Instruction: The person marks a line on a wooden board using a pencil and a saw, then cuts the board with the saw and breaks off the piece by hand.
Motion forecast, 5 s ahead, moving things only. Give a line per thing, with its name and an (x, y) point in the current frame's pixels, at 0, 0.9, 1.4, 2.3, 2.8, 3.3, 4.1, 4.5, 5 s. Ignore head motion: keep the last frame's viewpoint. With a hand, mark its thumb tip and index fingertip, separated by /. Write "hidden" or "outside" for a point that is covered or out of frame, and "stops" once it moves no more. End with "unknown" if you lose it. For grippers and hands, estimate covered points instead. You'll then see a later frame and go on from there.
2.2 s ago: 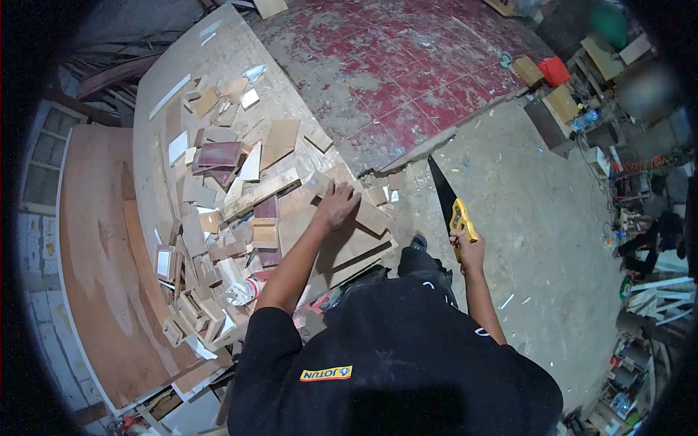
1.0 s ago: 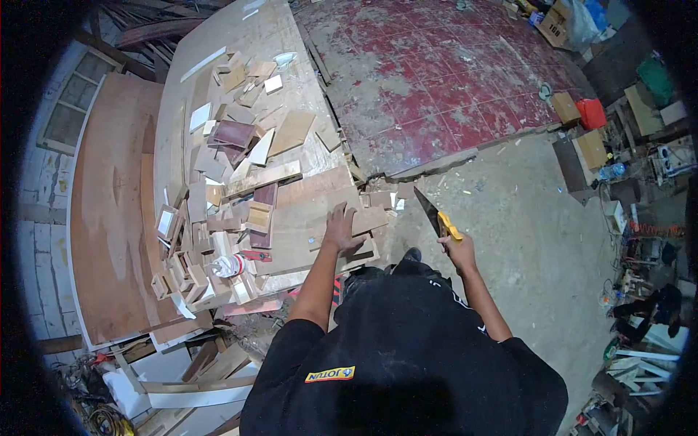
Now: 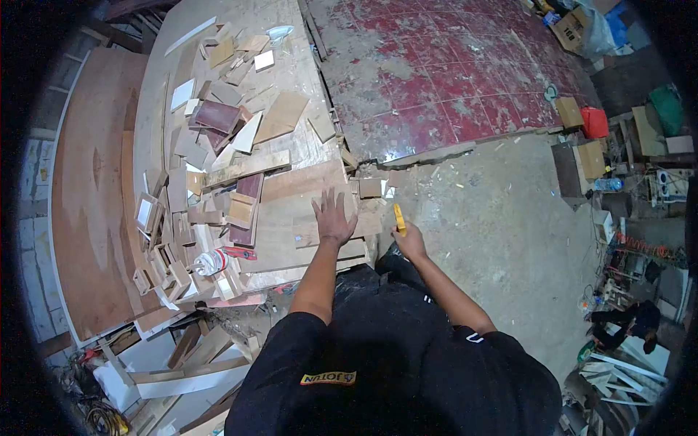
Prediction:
hand saw with yellow handle: (398, 215) (384, 209) (383, 208) (466, 209) (436, 217) (392, 169) (396, 201) (380, 197) (378, 193)
narrow wooden plank: (359, 227) (353, 227) (353, 228) (422, 197) (389, 236) (364, 199) (372, 213) (363, 211) (363, 206)
left hand: (355, 212)/(339, 193) (348, 209)/(338, 194) (347, 207)/(338, 189) (343, 253)/(348, 231) (332, 239)/(332, 214) (332, 248)/(336, 227) (345, 257)/(348, 235) stops
right hand: (393, 227)/(397, 229) (373, 227)/(381, 224) (375, 225)/(382, 222) (456, 217)/(460, 213) (433, 231)/(436, 227) (390, 184)/(393, 181) (387, 214)/(391, 210) (372, 212)/(378, 207) (371, 207)/(376, 203)

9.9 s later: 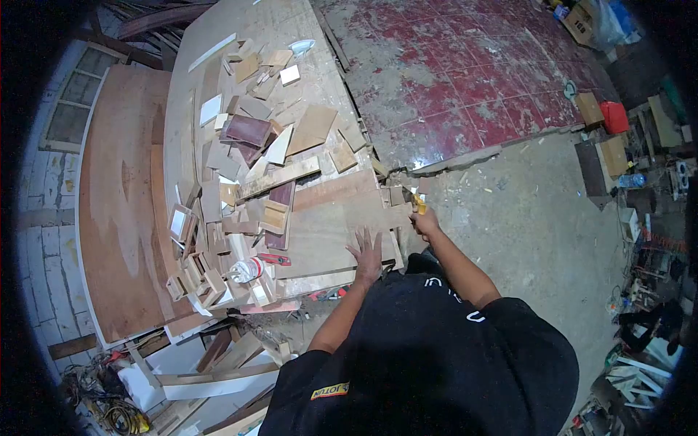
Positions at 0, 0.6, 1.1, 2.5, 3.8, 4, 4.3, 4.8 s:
hand saw with yellow handle: (417, 202) (416, 202) (415, 199) (395, 232) (397, 248) stops
left hand: (374, 256)/(378, 231) (380, 258)/(382, 231) (377, 202)/(363, 185) (384, 204)/(371, 183) unknown
right hand: (409, 216)/(411, 213) (407, 216)/(411, 212) (407, 214)/(412, 212) (394, 271)/(400, 273) (397, 297)/(404, 302) (398, 293)/(403, 297) (399, 293)/(404, 297) (401, 298)/(406, 302)

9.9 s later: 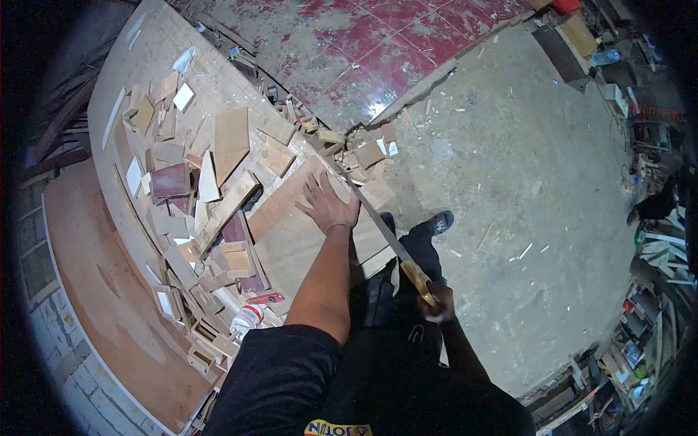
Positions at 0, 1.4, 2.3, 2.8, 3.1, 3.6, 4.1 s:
hand saw with yellow handle: (394, 242) (360, 204) (374, 229) (382, 235) (384, 237) (374, 222) (380, 228)
right hand: (418, 298)/(425, 294) (376, 259)/(381, 262) (395, 288)/(403, 292) (404, 295)/(412, 297) (403, 298)/(409, 293) (392, 278)/(400, 283) (401, 289)/(407, 291)

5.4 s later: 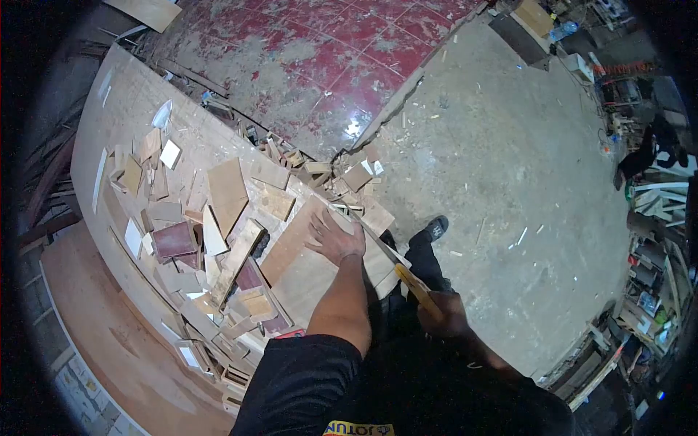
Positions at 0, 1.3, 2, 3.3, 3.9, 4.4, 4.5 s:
hand saw with yellow handle: (392, 257) (393, 263) (370, 238) (375, 241) (392, 263) (393, 261) (374, 241)
right hand: (416, 303)/(423, 303) (421, 311)/(427, 312) (393, 288)/(397, 289) (398, 289)/(404, 289) (422, 314)/(429, 315) (415, 309)/(422, 309) (395, 290)/(402, 290)

